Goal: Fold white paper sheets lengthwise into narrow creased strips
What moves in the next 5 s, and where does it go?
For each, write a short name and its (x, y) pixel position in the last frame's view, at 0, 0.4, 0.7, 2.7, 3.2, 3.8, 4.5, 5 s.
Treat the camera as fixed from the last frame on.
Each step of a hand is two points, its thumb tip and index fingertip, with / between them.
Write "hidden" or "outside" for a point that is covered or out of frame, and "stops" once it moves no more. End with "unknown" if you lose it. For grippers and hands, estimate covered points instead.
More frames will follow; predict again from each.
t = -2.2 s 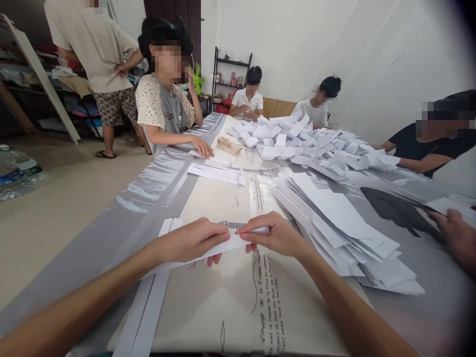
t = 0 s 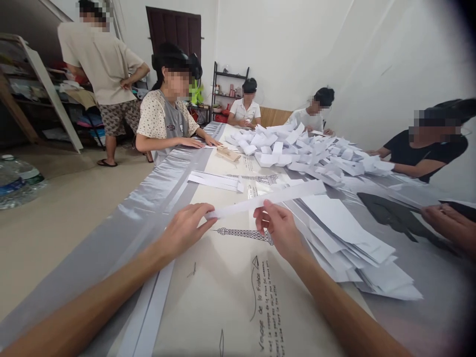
white paper strip: (264, 200) (237, 188) (228, 210) (227, 217) (218, 236) (212, 247) stops
white paper strip with folded end: (155, 291) (155, 291) (155, 291) (162, 267) (195, 246) (192, 251) stops
left hand: (215, 219)/(213, 216) (232, 230)/(224, 226) (229, 231)/(220, 233) (175, 240)/(189, 217) (202, 215)/(210, 206) (209, 223)/(211, 215) stops
right hand: (267, 202)/(257, 219) (240, 222)/(238, 221) (230, 239)/(227, 221) (229, 258)/(220, 257) (219, 285)/(214, 289) (214, 301)/(210, 314) (211, 289)/(209, 296) (210, 295)/(210, 296)

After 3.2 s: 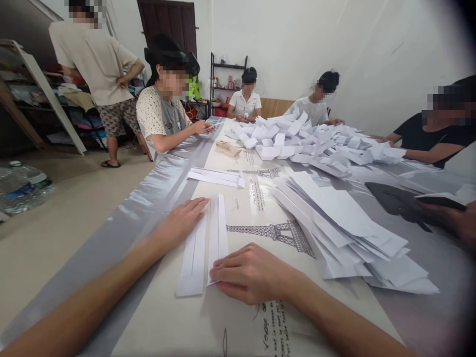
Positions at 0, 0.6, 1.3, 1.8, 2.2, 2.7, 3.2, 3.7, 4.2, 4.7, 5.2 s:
white paper strip: (218, 234) (212, 245) stops
white paper strip with folded end: (195, 245) (192, 250) (191, 254) stops
left hand: (202, 213)/(210, 204) (210, 220)/(212, 212) (209, 219)/(211, 213) (208, 219)/(210, 211) (211, 221)/(213, 210) (213, 222)/(217, 212) (217, 229)/(217, 209) stops
right hand: (221, 284)/(215, 288) (215, 301)/(212, 314) (212, 288)/(210, 295) (211, 295)/(212, 295) (211, 294)/(207, 299) (213, 293)/(210, 301) (213, 293)/(210, 300) (211, 296)/(201, 287) (208, 292)/(206, 297) (208, 288)/(209, 294) (205, 291)/(211, 294)

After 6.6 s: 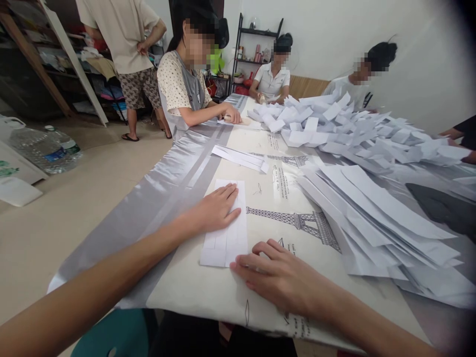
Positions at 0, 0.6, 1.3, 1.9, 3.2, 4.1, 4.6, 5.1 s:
white paper strip: (237, 224) (237, 223) (237, 222) (254, 192) (260, 202) (268, 205) stops
left hand: (239, 210)/(240, 191) (240, 210)/(240, 191) (240, 208)/(241, 192) (257, 227)/(268, 226) (252, 230)/(261, 234) (256, 232)/(261, 236) (252, 229)/(258, 232) (243, 216)/(252, 220)
right hand: (249, 278)/(233, 265) (253, 278)/(242, 270) (249, 263)/(251, 272) (272, 227)/(264, 226) (277, 231)/(272, 234) (277, 230)/(271, 240) (277, 232)/(275, 243) (287, 234)/(281, 244)

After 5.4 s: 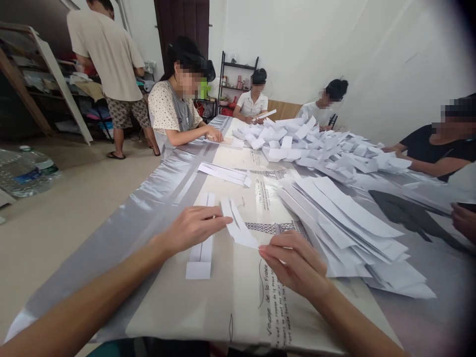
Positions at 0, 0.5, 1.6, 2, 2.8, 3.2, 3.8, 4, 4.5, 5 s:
white paper strip: (237, 223) (224, 187) (217, 175) stops
white paper sheet: hidden (342, 200) (235, 214) (227, 216) (236, 233) (237, 234) (228, 224) (214, 208) (221, 200) (229, 198)
left hand: (222, 219)/(230, 222) (208, 186)/(210, 193) (226, 192)/(228, 193) (225, 197)/(228, 200) (227, 198)/(231, 206) (209, 181)/(215, 191) (214, 190)/(213, 196) (197, 179)/(195, 183) (187, 175)/(184, 179) (197, 187)/(195, 188)
right hand: (267, 248)/(261, 251) (341, 208)/(345, 196) (266, 222)/(260, 208) (232, 216)/(229, 208) (234, 228)/(227, 240) (234, 229)/(229, 242) (238, 224)/(233, 243) (242, 220)/(233, 240) (255, 206)/(248, 218) (270, 195)/(279, 213)

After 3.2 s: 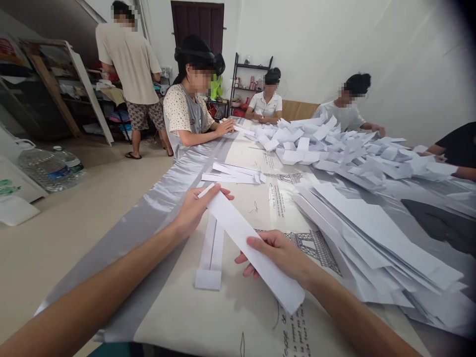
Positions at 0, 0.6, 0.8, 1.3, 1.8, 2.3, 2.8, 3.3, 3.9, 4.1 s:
white paper strip with folded end: (213, 244) (213, 244) (213, 244) (213, 244) (213, 244) (213, 244) (213, 244) (244, 268) (255, 280) (255, 280)
white paper sheet: (250, 243) (241, 231) (226, 213) (233, 204) (242, 203) (243, 205) (234, 233) (252, 244) (250, 264) (258, 257)
left hand: (222, 185)/(228, 195) (227, 194)/(225, 199) (209, 182)/(207, 185) (199, 177)/(196, 181) (209, 190)/(207, 190) (211, 198)/(209, 201) (229, 224)/(227, 229) (250, 223)/(240, 236) (241, 213)/(227, 227) (239, 209)/(227, 226)
right hand: (247, 237)/(242, 251) (252, 232)/(245, 252) (256, 228)/(245, 249) (271, 213)/(262, 226) (288, 202)/(298, 222) (304, 193)/(298, 212) (280, 208)/(293, 225) (257, 226)/(257, 241) (247, 246)/(256, 260) (258, 225)/(250, 241)

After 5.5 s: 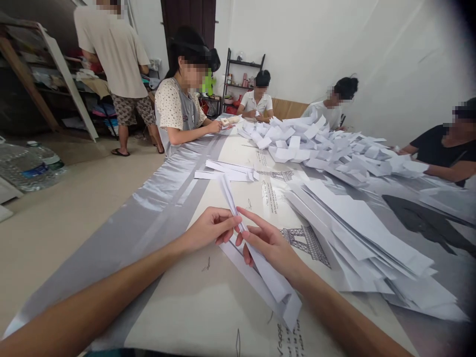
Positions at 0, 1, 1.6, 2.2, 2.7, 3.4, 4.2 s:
white paper sheet: (251, 241) (244, 245) (243, 234) (228, 210) (217, 193) (210, 198) (219, 204)
left hand: (244, 218)/(232, 237) (228, 197)/(229, 213) (228, 202)/(213, 223) (225, 197)/(209, 218) (185, 166)/(180, 173) (222, 201)/(225, 208) (225, 204)/(235, 208)
right hand: (244, 230)/(238, 208) (240, 241)/(234, 248) (242, 238)/(238, 248) (246, 233)/(244, 250) (254, 222)/(253, 238) (262, 214)/(256, 215) (271, 210)/(268, 191)

